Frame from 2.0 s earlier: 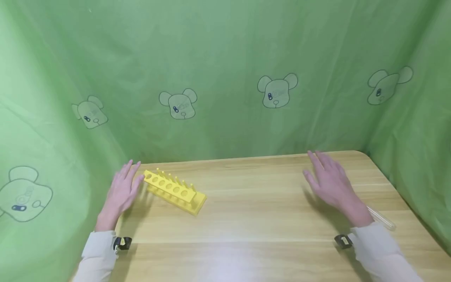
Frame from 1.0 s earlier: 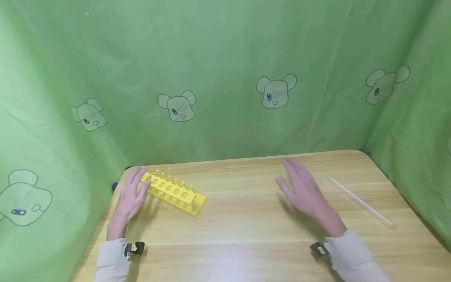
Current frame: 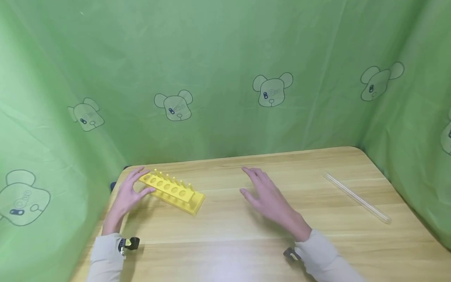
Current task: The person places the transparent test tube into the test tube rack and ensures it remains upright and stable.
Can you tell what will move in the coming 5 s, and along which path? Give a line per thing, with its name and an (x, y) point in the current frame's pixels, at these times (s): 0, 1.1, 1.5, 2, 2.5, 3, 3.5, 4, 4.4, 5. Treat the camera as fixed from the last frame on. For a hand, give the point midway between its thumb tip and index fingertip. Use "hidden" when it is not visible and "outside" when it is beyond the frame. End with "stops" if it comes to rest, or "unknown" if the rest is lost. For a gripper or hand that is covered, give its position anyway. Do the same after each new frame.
right hand: (252, 178) (227, 184) (220, 184) (209, 187) (200, 189) (195, 190) (192, 191) stops

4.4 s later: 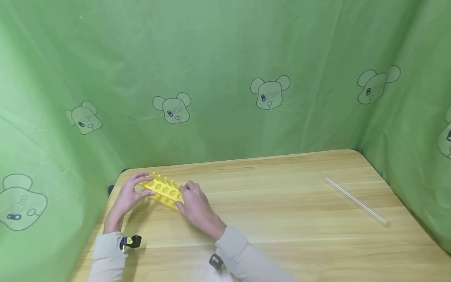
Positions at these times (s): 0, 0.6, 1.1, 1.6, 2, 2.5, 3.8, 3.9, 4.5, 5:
yellow test tube rack: (167, 193) (166, 192) (168, 192) (169, 193) (172, 195) (176, 195) (187, 195) (188, 195) (194, 194) (199, 194)
left hand: (166, 185) (165, 185) (166, 185) (168, 186) (171, 187) (175, 188) (185, 189) (186, 189) (192, 189) (195, 190)
right hand: (190, 194) (190, 194) (192, 194) (195, 194) (198, 195) (203, 194) (217, 193) (218, 193) (224, 190) (229, 190)

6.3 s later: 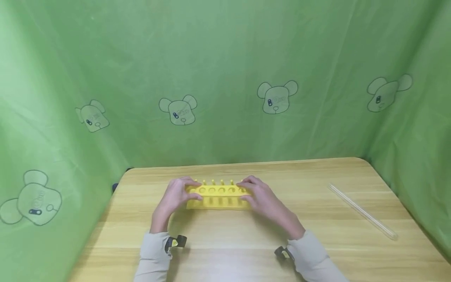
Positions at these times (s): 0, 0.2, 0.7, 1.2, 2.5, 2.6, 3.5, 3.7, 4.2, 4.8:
yellow test tube rack: (218, 194) (222, 194) (228, 191) (232, 187) (241, 184) stops
left hand: (213, 191) (216, 190) (223, 187) (226, 183) (235, 180) stops
right hand: (250, 190) (253, 188) (259, 185) (262, 181) (272, 177) (273, 177) (284, 169) (290, 167) (305, 164) (320, 162)

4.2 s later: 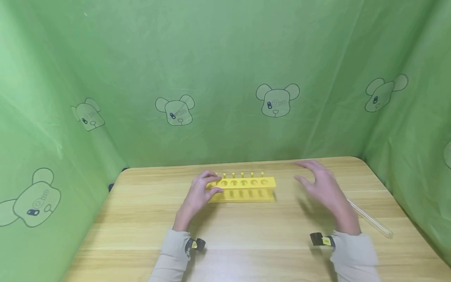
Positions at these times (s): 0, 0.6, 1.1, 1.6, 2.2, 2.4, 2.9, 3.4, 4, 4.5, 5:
right hand: (305, 169) (320, 167) (332, 167) (340, 170) (341, 174) (341, 176) (341, 179) (342, 185) (344, 188) (347, 190) (348, 191)

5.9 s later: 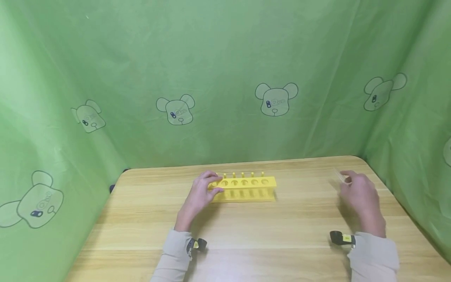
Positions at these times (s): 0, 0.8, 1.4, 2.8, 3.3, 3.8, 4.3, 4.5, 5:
transparent test tube: (361, 199) (360, 188) (358, 181) (351, 170) (351, 168) (351, 166) (348, 163) (344, 162) (336, 164)
right hand: (352, 176) (359, 168) (363, 164) (361, 154) (362, 150) (365, 148) (363, 146) (359, 145) (350, 147)

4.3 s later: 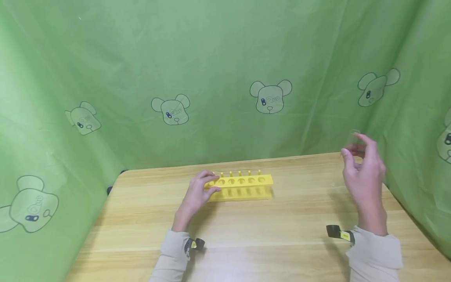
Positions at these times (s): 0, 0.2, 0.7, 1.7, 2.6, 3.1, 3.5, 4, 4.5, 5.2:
transparent test tube: (343, 159) (339, 158) (331, 160) (316, 158) (305, 158) (299, 157) (294, 156) (288, 156) (283, 156) (277, 156)
right hand: (358, 141) (354, 141) (345, 142) (328, 141) (317, 142) (311, 141) (306, 141) (301, 141) (295, 141) (288, 141)

